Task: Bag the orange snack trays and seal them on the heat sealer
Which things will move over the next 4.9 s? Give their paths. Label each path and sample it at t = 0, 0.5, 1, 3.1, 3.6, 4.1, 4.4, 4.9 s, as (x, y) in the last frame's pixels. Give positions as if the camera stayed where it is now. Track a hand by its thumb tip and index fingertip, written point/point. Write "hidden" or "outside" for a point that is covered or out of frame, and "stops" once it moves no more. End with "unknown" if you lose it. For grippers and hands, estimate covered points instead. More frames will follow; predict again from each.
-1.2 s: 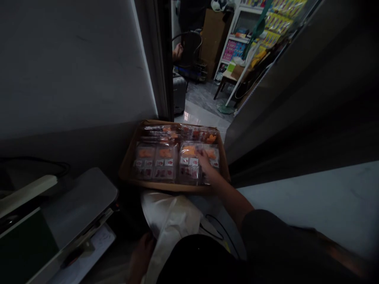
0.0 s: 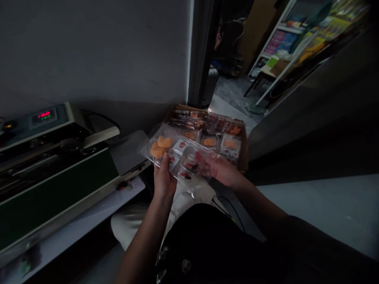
clear bagged orange snack tray: (176, 155) (179, 160) (174, 161) (126, 208) (126, 208) (126, 208) (117, 193) (113, 219)
left hand: (167, 154)/(164, 151) (159, 155)/(156, 148) (149, 172)/(148, 168) (107, 206)/(115, 197) unknown
right hand: (207, 155)/(199, 157) (206, 164)/(202, 161) (209, 149)/(209, 155) unknown

